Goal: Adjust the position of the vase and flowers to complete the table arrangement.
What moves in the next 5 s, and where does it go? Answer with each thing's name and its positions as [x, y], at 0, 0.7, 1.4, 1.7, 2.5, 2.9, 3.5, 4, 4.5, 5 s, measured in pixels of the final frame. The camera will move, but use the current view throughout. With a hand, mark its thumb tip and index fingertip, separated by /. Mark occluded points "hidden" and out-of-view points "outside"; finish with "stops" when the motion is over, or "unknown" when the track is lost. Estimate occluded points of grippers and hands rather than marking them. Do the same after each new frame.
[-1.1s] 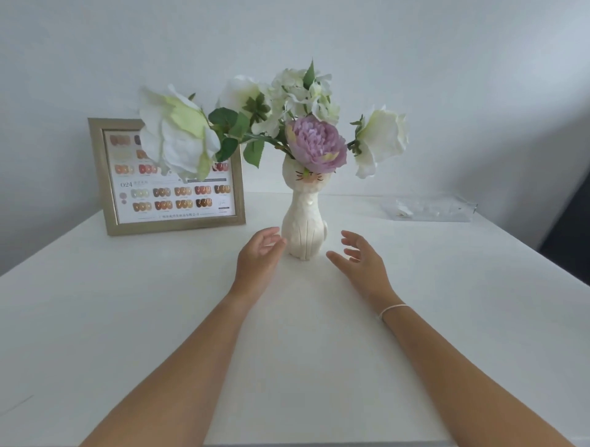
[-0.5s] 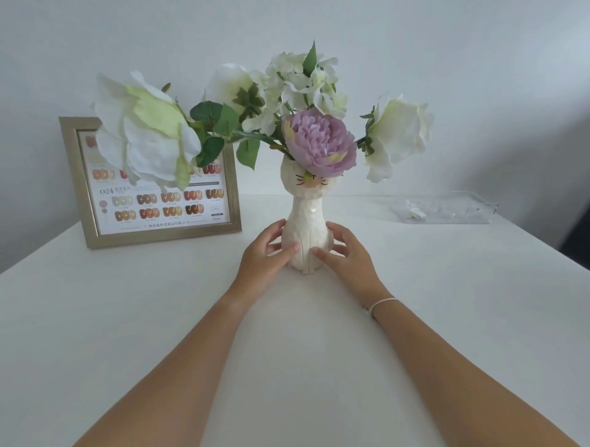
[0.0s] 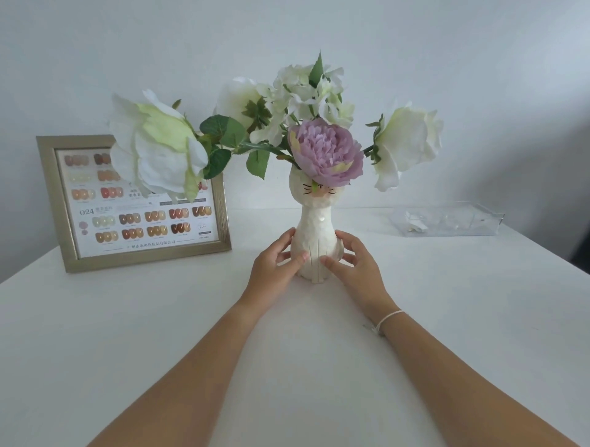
white cat-shaped vase: [316, 235] [333, 209] [330, 204] stops
large white rose with green leaves: [157, 147] [214, 128] [217, 125] [218, 126] [219, 127] [224, 130] [224, 130] [266, 115] [290, 113] [286, 120]
smaller white rose: [407, 143] [408, 131] [400, 127] [400, 127] [401, 129] [399, 129] [399, 129] [390, 112] [387, 112] [381, 115]
purple peony: [326, 153] [343, 139] [340, 137] [341, 137] [342, 137] [338, 129] stops
left hand: [307, 253]/[299, 227] [325, 224]/[319, 204] [322, 219]/[315, 200] [322, 219]/[315, 201] [323, 223]/[313, 203] [320, 235]/[308, 212] [227, 159]/[205, 149] [256, 118]/[248, 106] [289, 127]/[279, 108] [277, 129]/[271, 116]
right hand: [322, 256]/[333, 230] [338, 227]/[345, 208] [334, 220]/[341, 202] [334, 220]/[341, 202] [339, 223]/[347, 205] [349, 232]/[362, 211] [393, 154]/[418, 140] [395, 119]/[408, 112] [391, 123]/[399, 115] [386, 124]/[387, 115]

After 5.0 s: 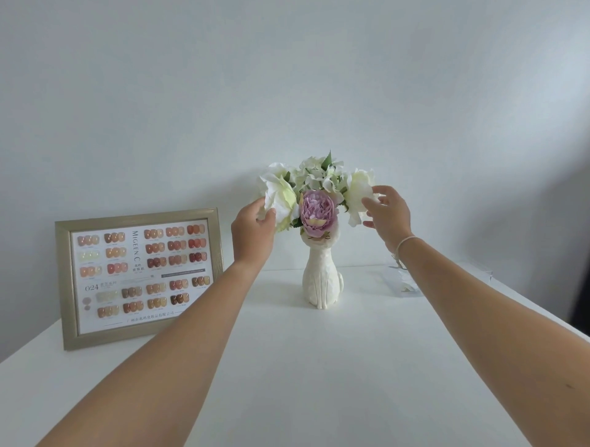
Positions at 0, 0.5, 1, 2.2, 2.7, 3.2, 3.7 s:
left hand: [270, 209]/[265, 196] [264, 209]/[266, 204] [263, 207]/[266, 205] [259, 208]/[262, 207] [260, 214]/[260, 210] [300, 207]/[311, 194] [268, 207]/[269, 188]
right hand: [366, 199]/[367, 191] [381, 197]/[376, 197] [371, 194]/[367, 194] [347, 222]/[347, 221] [346, 225]/[345, 222] [351, 231]/[347, 219] [328, 221]/[327, 226]

